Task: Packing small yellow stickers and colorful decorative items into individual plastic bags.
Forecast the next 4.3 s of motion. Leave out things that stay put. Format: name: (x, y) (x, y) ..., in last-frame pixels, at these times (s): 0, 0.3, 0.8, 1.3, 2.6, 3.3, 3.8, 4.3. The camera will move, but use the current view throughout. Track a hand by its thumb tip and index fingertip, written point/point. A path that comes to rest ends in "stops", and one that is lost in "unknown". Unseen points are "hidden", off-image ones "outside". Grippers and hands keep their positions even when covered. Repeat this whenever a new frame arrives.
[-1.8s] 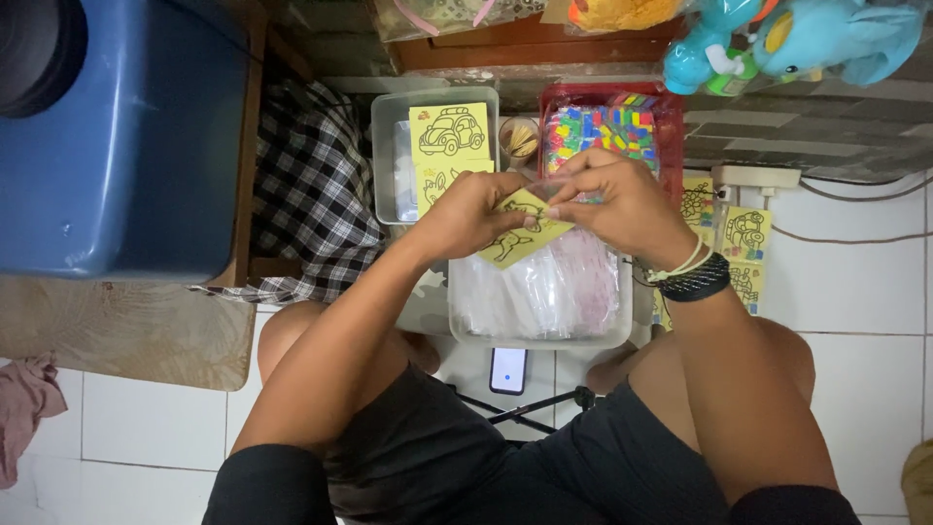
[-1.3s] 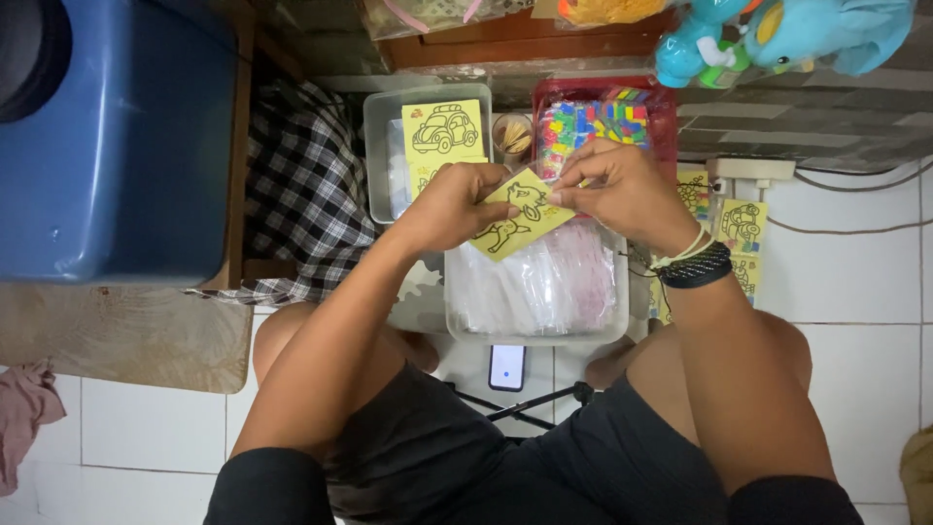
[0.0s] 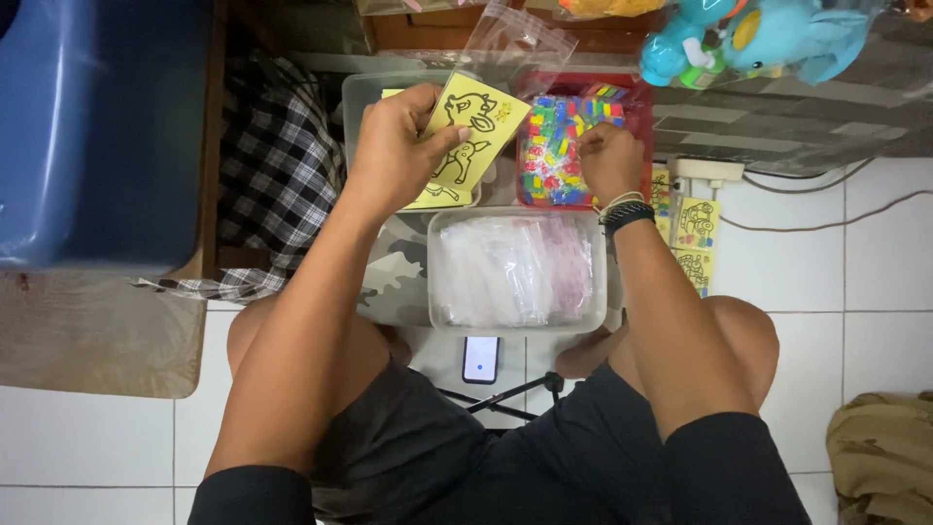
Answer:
yellow deer sticker card: (469, 134) (470, 134) (489, 139) (508, 170) (530, 146) (456, 88) (438, 83) (439, 85)
small clear plastic bag: (490, 96) (493, 96) (514, 108) (541, 147) (541, 123) (463, 55) (441, 56) (442, 57)
strip of colorful packets: (586, 128) (596, 151) (626, 106) (577, 140) (527, 179) (452, 131) (435, 129) (434, 130)
left hand: (460, 133)/(455, 117) (461, 133)/(452, 124) (481, 146)/(477, 124) (499, 175)/(500, 152) (496, 159)/(506, 135) (430, 108)/(429, 81) (412, 107)/(407, 78) (413, 109)/(408, 81)
right hand: (590, 148)/(580, 147) (618, 140)/(614, 133) (671, 101)/(685, 94) (595, 136)/(600, 131) (602, 129)/(604, 107) (510, 155)/(511, 144) (507, 151)/(494, 141) (511, 138)/(509, 119)

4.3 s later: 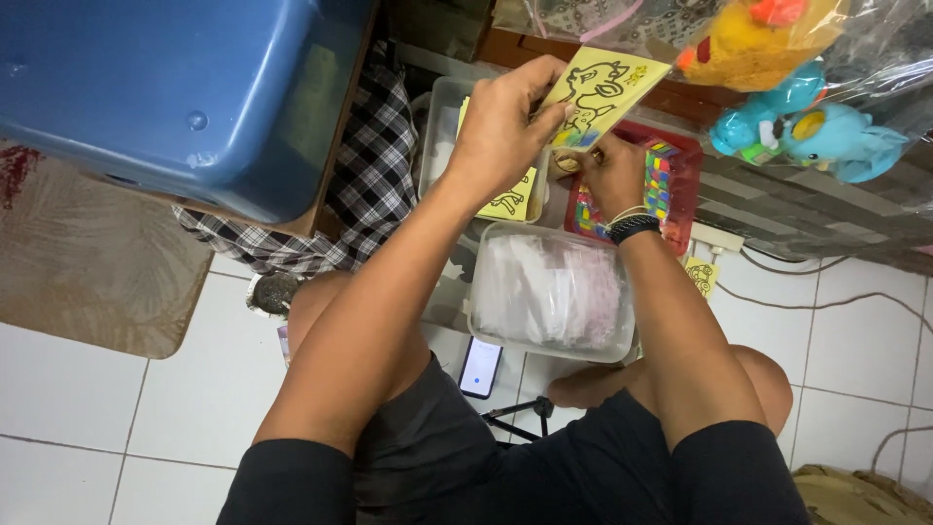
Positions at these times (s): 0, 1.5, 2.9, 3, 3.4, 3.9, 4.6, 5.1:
yellow deer sticker card: (598, 98) (624, 173) (645, 182) (639, 184) (631, 182) (625, 189) (630, 181) (643, 188)
small clear plastic bag: (612, 73) (650, 160) (669, 157) (661, 162) (652, 160) (641, 167) (649, 154) (655, 172)
strip of colorful packets: (576, 137) hidden (623, 208) (617, 209) (613, 206) hidden hidden hidden
wooden toothpick: (574, 156) (769, 155) hidden hidden hidden hidden hidden hidden
left hand: (561, 112)/(570, 86) (594, 177)/(592, 164) (600, 189)/(609, 177) (598, 188)/(604, 177) (591, 186)/(600, 173) (621, 168)/(625, 163) (624, 132)/(635, 102) (633, 180)/(664, 145)
right hand: (583, 160)/(587, 142) (809, 155)/(841, 165) (724, 171)/(741, 138) (696, 178)/(720, 147) (690, 169)/(698, 171) (667, 176)/(713, 131) (680, 159)/(665, 177) (703, 155)/(677, 175)

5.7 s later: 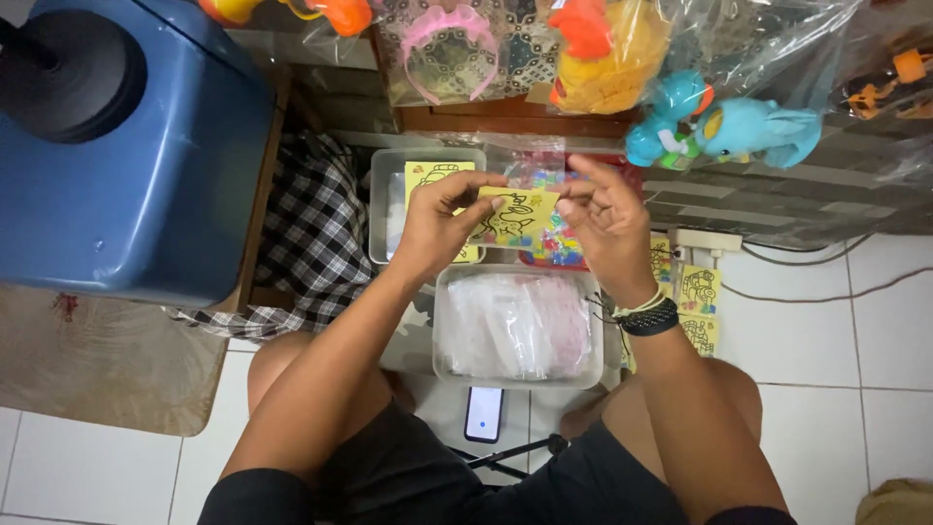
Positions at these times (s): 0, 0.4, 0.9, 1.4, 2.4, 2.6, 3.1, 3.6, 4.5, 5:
yellow deer sticker card: (515, 217) (514, 219) (513, 218) (513, 234) (590, 222) (729, 229) (774, 287) (709, 321) (728, 332) (705, 305)
small clear plastic bag: (520, 195) (514, 215) (513, 218) (513, 234) (590, 222) (729, 229) (774, 287) (709, 321) (728, 332) (705, 305)
strip of colorful packets: (510, 241) (518, 241) (519, 237) (524, 261) (574, 257) (649, 263) (696, 326) hidden hidden hidden
left hand: (501, 205)/(509, 180) (503, 207)/(510, 184) (496, 207)/(502, 198) (496, 216)/(499, 202) (495, 208)/(494, 196) (497, 218)/(498, 208) (489, 298)/(504, 281) (505, 311)/(511, 286) (495, 308)/(501, 289) (489, 312)/(488, 284)
right hand: (561, 203)/(577, 158) (547, 211)/(549, 191) (548, 208)/(553, 205) (559, 203)/(564, 199) (591, 209)/(602, 203) (677, 225)/(683, 222) (727, 306)/(731, 306) (656, 334)/(656, 334) (664, 350)/(665, 351) (672, 334)/(680, 341)

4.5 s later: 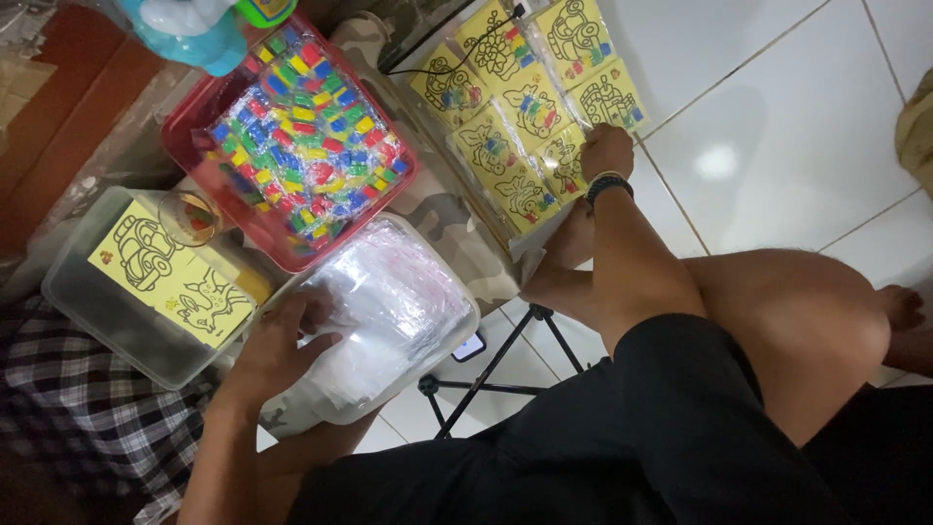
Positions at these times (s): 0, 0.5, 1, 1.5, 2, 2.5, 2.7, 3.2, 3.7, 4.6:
yellow deer sticker card: (569, 160) (508, 166) (508, 166) hidden hidden hidden hidden hidden hidden hidden
small clear plastic bag: (569, 160) (508, 166) (508, 166) hidden hidden hidden hidden hidden hidden hidden
small clear plastic bag: hidden hidden (322, 303) (254, 367) (118, 355) (105, 384) (120, 394) (21, 369) outside outside
yellow deer sticker card: (204, 303) (204, 303) (204, 303) (204, 303) (204, 303) (204, 303) (204, 303) (204, 303) (238, 310) (169, 355)
left hand: (332, 335)/(322, 310) (344, 328)/(316, 306) (316, 316)/(312, 301) (251, 388)/(237, 383) (166, 416)/(108, 378) (153, 384)/(153, 361) (157, 394)/(154, 373) (61, 396)/(52, 391) outside outside
right hand: (586, 144)/(589, 144) (580, 124)/(594, 123) (405, 84)/(396, 78) (277, 380)/(197, 300) (145, 320)/(139, 291) (53, 418)/(4, 374) (120, 432)/(68, 400) (142, 332)/(144, 324) (242, 294)/(173, 267) (188, 322)/(178, 319)

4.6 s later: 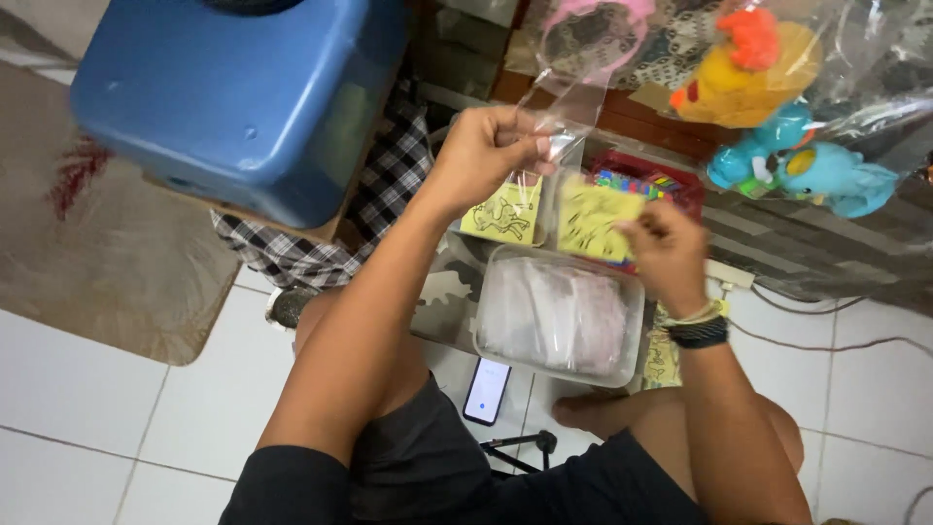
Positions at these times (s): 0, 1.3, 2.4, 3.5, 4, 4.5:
small clear plastic bag: (563, 120) (605, 206) (617, 223) (630, 212) (624, 178) (607, 142)
yellow deer sticker card: (598, 222) (720, 178) (604, 233) (613, 232) (594, 195) (575, 168)
left hand: (543, 146)/(548, 136) (603, 233)/(615, 221) (608, 223)/(603, 218) (603, 233)/(605, 225) (584, 195)/(588, 181) (565, 163)/(558, 154)
right hand: (616, 223)/(626, 219) (721, 207)/(766, 167) (624, 235)/(635, 210) (651, 221)/(653, 219) (678, 203)/(681, 205) (612, 221)/(621, 198)

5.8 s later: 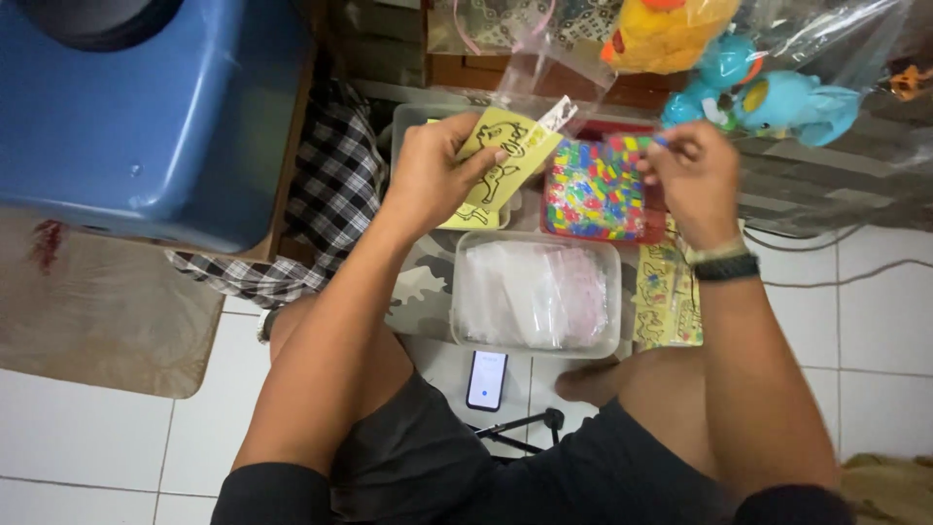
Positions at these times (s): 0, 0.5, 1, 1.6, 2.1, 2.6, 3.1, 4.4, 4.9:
small clear plastic bag: (528, 120) (568, 170) (577, 181) (577, 188) (573, 168) (581, 169) (548, 115) (486, 89) (488, 95)
yellow deer sticker card: (503, 160) (539, 189) (543, 196) (555, 207) (555, 192) (563, 191) (530, 144) (480, 117) (479, 122)
strip of colorful packets: (636, 143) (643, 150) (619, 174) (583, 190) (579, 183) (579, 212) (524, 172) (474, 146) (472, 149)
left hand: (501, 155)/(495, 147) (523, 186)/(538, 163) (529, 196)/(537, 176) (556, 211)/(551, 203) (551, 193)/(552, 190) (550, 202)/(555, 183) (504, 154)/(513, 139) (452, 133)/(451, 111) (452, 136)/(449, 117)
right hand: (653, 150)/(658, 138) (670, 151)/(680, 146) (629, 176)/(638, 162) (598, 179)/(605, 164) (608, 173)/(617, 147) (606, 163)/(615, 167) (640, 150)/(645, 150) (531, 172)/(532, 170) (539, 163)/(531, 158)

